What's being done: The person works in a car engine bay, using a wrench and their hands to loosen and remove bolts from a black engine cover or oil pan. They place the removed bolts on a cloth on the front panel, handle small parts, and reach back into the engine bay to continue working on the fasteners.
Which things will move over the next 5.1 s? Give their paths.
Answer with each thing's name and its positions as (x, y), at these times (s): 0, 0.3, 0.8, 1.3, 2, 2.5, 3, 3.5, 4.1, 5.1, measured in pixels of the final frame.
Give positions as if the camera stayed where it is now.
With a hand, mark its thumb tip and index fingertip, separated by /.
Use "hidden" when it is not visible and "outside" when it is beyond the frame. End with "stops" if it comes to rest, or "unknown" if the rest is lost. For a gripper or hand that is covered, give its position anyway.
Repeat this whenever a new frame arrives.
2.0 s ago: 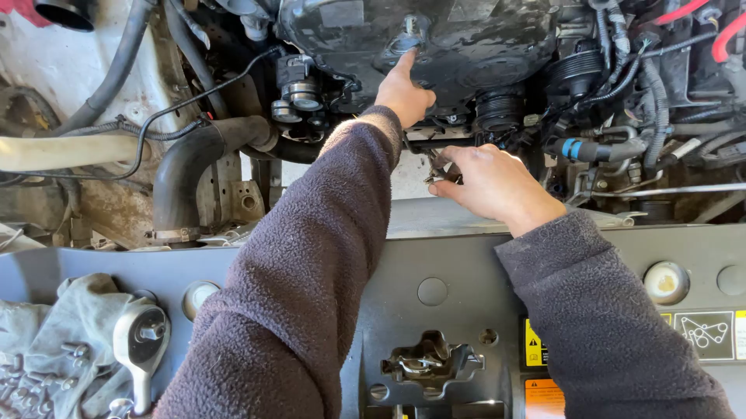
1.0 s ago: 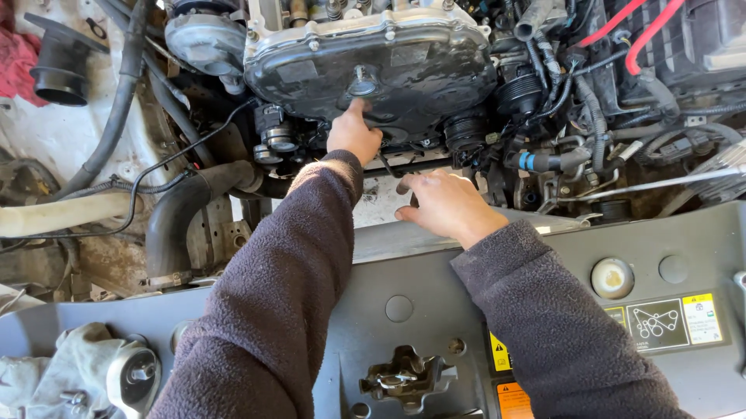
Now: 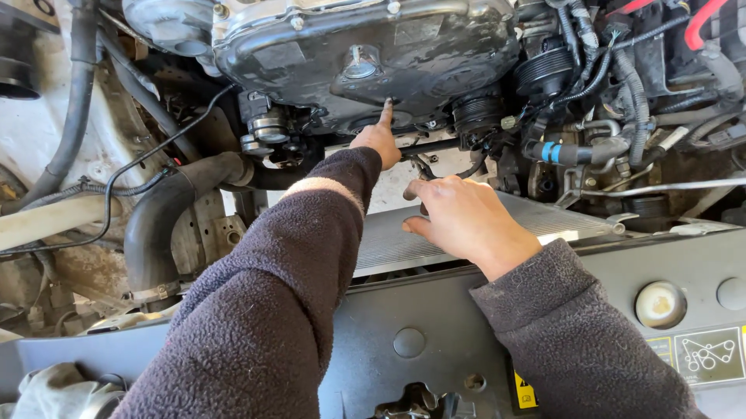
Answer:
small steel bolt: hidden hidden hidden hidden hidden hidden hidden outside (54, 398) (221, 125)
small steel bolt: hidden hidden hidden hidden hidden hidden hidden hidden (264, 389) (465, 111)
left hand: (394, 148)/(386, 104) (384, 153)/(386, 105) (373, 143)/(387, 102) (382, 153)/(387, 108) (398, 171)/(391, 182) outside outside outside outside/(47, 393) (249, 83)/(244, 90)
right hand: (415, 222)/(415, 196) (413, 222)/(415, 202) (416, 221)/(415, 199) (413, 220)/(417, 201) (419, 230)/(423, 216) (349, 341)/(347, 301) outside outside (286, 418)/(286, 380) (475, 120)/(477, 111)

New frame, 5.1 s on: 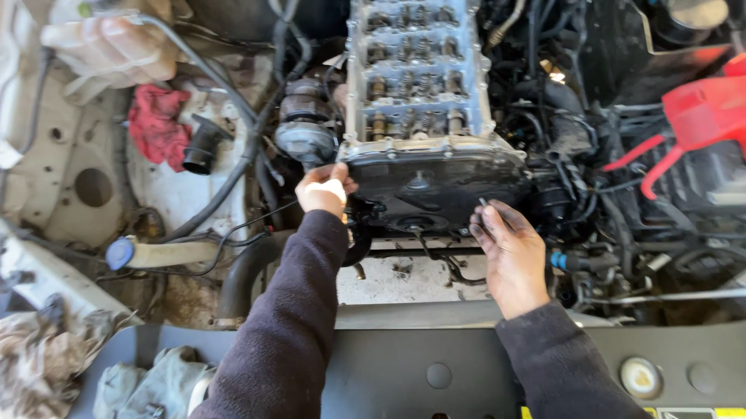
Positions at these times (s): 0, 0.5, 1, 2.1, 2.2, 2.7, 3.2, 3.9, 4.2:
small steel bolt: (325, 187) (334, 165) (340, 163) (341, 165) stops
small steel bolt: (483, 203) (505, 168) (507, 155) (503, 152) (503, 151) (503, 153) (501, 151) (508, 158) (507, 154)
right hand: (488, 209)/(492, 204) (506, 172)/(515, 172) (510, 158)/(519, 160) (495, 159)/(507, 156) (496, 159)/(506, 156) (507, 155)/(505, 157) (508, 154)/(506, 158) (515, 156)/(501, 163) (512, 156)/(499, 159)

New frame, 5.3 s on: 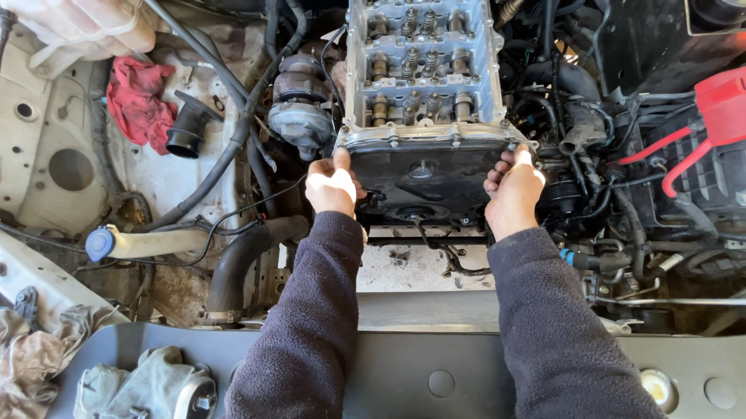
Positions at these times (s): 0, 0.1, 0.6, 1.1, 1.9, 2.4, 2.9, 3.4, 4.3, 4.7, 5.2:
small steel bolt: (342, 150) (337, 153) (339, 153) (339, 154) (343, 128) stops
small steel bolt: (514, 145) (509, 147) (514, 145) (513, 145) hidden hidden hidden hidden (526, 109) stops
small steel bolt: hidden hidden hidden hidden hidden hidden outside outside outside (356, 300) (395, 197)
left hand: (342, 152)/(341, 162) (334, 156)/(348, 165) (333, 155)/(351, 162) (333, 155)/(346, 159) outside/(260, 375) outside outside outside outside outside (341, 405)/(339, 402)
right hand: (525, 148)/(510, 156) (516, 145)/(508, 152) (521, 143)/(508, 152) (521, 147)/(504, 154) (291, 230)/(291, 210) outside outside outside outside (367, 316)/(358, 304) (399, 197)/(393, 194)

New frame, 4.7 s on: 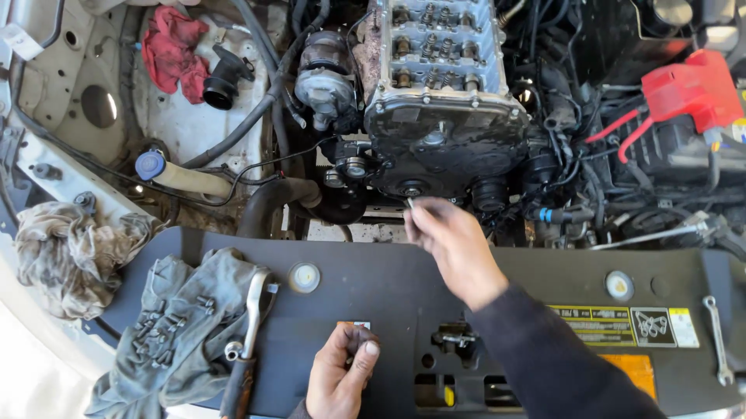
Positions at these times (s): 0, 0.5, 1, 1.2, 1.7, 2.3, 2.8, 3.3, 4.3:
small steel bolt: (411, 204) (386, 184) (364, 141) (358, 131) (349, 135) (349, 134) (361, 135) (360, 137) hidden
small steel bolt: (353, 354) (352, 337) (351, 324) (352, 321) (357, 328) (357, 320) (360, 333) (358, 344) hidden
left hand: (373, 347)/(373, 349) (364, 330)/(361, 329) (362, 325)/(358, 322) (368, 323)/(361, 316) (369, 326)/(362, 321) (369, 319)/(364, 319) (373, 331)/(367, 328) (371, 335)/(363, 338) (410, 268)/(390, 271)
right hand: (423, 213)/(410, 210) (389, 185)/(384, 182) (367, 144)/(364, 143) (364, 134)/(360, 134) (356, 135)/(352, 134) (354, 136)/(350, 132) (354, 138)/(362, 135) (360, 143)/(362, 138) (399, 271)/(382, 266)

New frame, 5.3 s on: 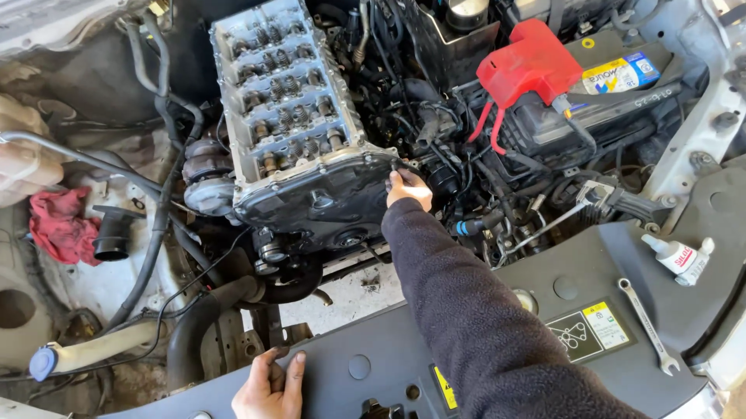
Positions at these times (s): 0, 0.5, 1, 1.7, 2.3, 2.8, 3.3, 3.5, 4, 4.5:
small steel bolt: hidden hidden hidden hidden hidden hidden hidden hidden (270, 259) (412, 185)
left hand: (300, 357)/(283, 354) (297, 356)/(282, 356) (293, 357)/(278, 356) (391, 140)/(381, 146) (393, 147)/(385, 154) (409, 126)/(396, 132) (328, 267)/(343, 260) (262, 258)/(269, 243) (255, 247)/(261, 227) (306, 283)/(311, 272)
right hand: (395, 177)/(398, 174) (397, 174)/(400, 171) (398, 167)/(392, 174) (395, 176)/(387, 182) (397, 173)/(393, 178) (396, 170)/(392, 178) (414, 172)/(386, 184) (352, 180)/(342, 200) (272, 265)/(273, 254) (418, 190)/(418, 187)

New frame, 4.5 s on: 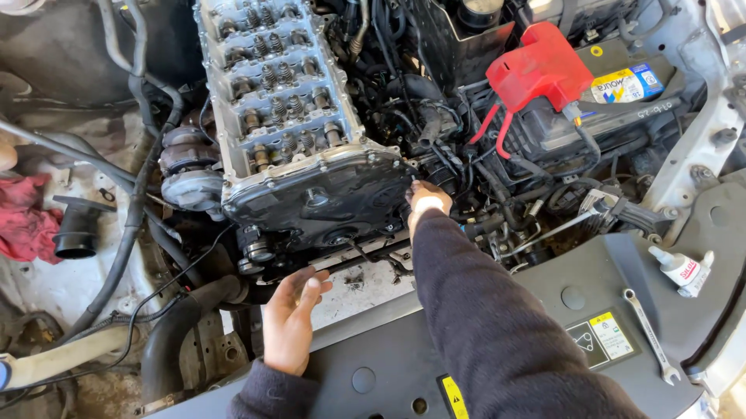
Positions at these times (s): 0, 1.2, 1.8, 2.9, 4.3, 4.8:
left hand: (312, 285)/(316, 273) (319, 287)/(326, 282) (319, 287)/(325, 282) (319, 289)/(323, 283) outside outside
right hand: (418, 185)/(418, 183) (414, 177)/(413, 178) (415, 180)/(410, 180) (415, 178)/(412, 180) outside outside

